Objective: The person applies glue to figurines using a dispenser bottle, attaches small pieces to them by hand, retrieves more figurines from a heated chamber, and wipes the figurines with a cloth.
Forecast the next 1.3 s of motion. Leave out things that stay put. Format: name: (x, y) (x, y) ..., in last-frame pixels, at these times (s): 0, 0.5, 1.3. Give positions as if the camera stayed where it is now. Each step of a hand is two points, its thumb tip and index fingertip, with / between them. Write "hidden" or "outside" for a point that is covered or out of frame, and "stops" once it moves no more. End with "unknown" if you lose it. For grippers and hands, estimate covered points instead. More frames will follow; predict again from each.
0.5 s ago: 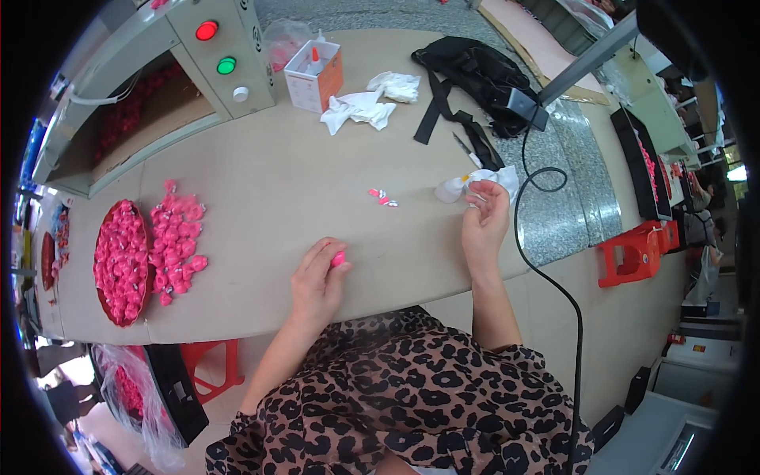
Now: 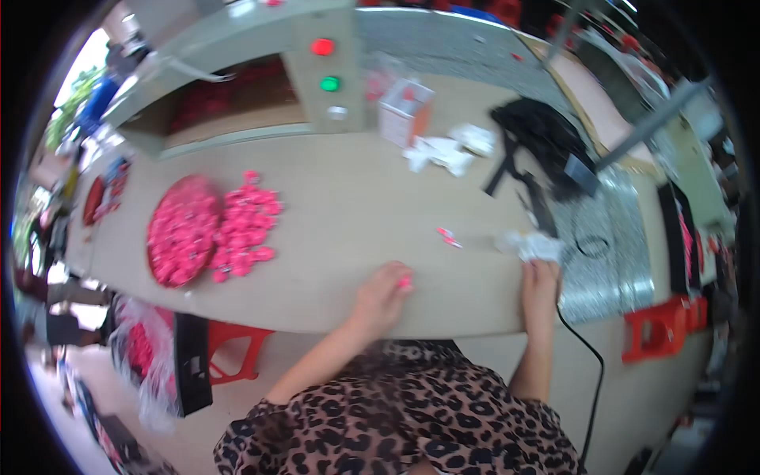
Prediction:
white wiping cloth: (540, 248) (453, 302) (423, 286)
right hand: (528, 267)/(533, 264) (465, 286)/(461, 278) (430, 286)/(422, 288)

